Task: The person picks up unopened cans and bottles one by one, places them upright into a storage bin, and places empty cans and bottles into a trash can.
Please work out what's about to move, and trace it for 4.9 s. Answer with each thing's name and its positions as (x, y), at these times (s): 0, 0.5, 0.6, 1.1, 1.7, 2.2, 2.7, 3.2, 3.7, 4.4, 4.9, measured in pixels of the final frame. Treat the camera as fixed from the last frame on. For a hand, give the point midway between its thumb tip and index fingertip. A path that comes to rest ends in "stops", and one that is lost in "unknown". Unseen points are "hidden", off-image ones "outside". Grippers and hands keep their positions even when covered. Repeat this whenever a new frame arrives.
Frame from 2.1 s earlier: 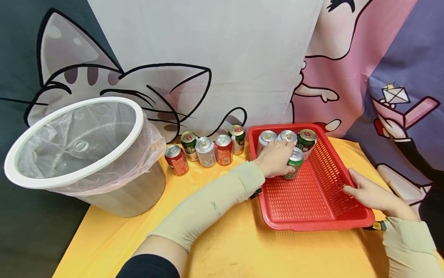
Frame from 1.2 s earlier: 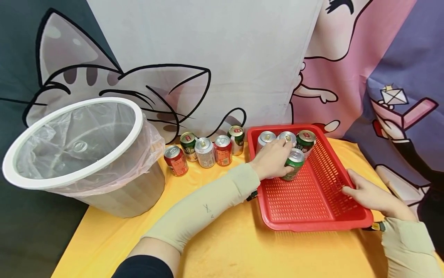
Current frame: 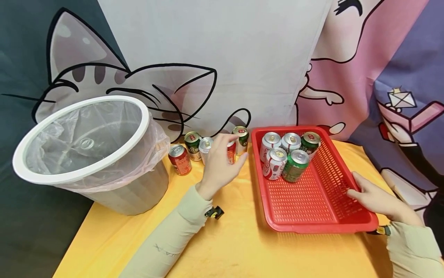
red soda can: (180, 160) (181, 157) (182, 156) (182, 154) (182, 154) (186, 158) (190, 160) (198, 162) (216, 163) (274, 163) (310, 170)
left hand: (243, 145) (195, 147) (190, 147) (181, 149) (179, 150) (182, 153) (188, 158) (198, 158) (218, 158) (280, 161) (313, 172)

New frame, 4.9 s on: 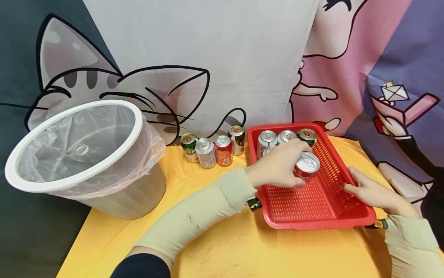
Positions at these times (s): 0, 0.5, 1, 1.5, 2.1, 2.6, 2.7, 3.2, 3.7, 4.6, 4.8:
red soda can: (307, 167) (325, 171) (321, 164) (315, 158) (317, 158) (316, 157) (315, 157) (311, 160) stops
left hand: (309, 169) (328, 172) (323, 162) (315, 154) (315, 153) (315, 155) (316, 155) (314, 152) (290, 150) (201, 136) (190, 135)

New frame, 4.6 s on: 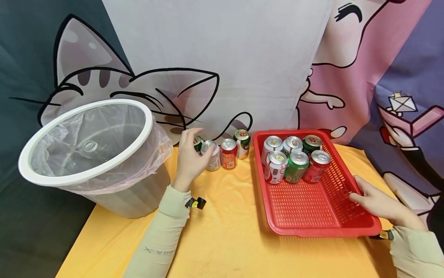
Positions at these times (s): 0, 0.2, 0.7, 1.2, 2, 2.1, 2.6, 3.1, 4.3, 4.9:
dark green can with gold top: (197, 144) (197, 144) (195, 147) (194, 147) (185, 143) (184, 142) (189, 135) (224, 145) (286, 178) (284, 181)
left hand: (208, 137) (197, 137) (190, 143) (191, 144) (182, 139) (180, 137) (186, 131) (224, 140) (288, 175) (286, 178)

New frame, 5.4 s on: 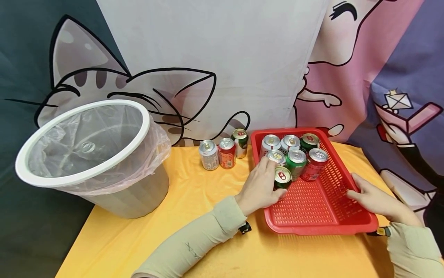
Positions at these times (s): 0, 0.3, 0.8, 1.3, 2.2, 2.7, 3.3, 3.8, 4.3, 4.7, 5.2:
white and silver can: (209, 155) (209, 155) (209, 155) (209, 155) (209, 155) (207, 154) (208, 154) (209, 155) (208, 154) (213, 156) (242, 164)
left hand: (282, 176) (281, 176) (281, 178) (279, 180) (231, 155) (206, 146) (207, 150) (206, 150) (206, 150) (212, 152) (242, 161)

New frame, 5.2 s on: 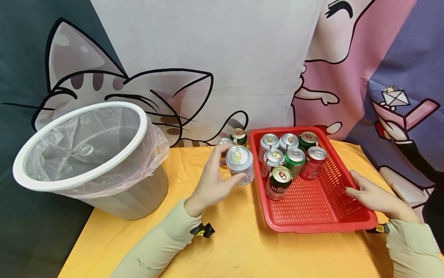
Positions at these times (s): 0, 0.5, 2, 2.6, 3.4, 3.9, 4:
white and silver can: (240, 164) (289, 172) (306, 180) (305, 178) (300, 178) stops
left hand: (241, 161) (290, 169) (305, 182) (303, 179) (282, 161) (240, 143) (236, 143)

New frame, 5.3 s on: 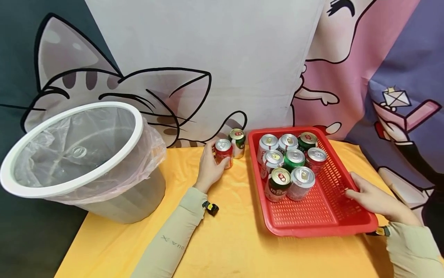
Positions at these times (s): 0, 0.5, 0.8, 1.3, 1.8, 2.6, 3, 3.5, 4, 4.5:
red soda can: (223, 153) (224, 154) (225, 151) (239, 154) (277, 175) (330, 200) (334, 194) (334, 184) (334, 181) (332, 181)
left hand: (223, 149) (223, 150) (225, 147) (239, 148) (278, 171) (329, 201) (333, 197) (331, 186) stops

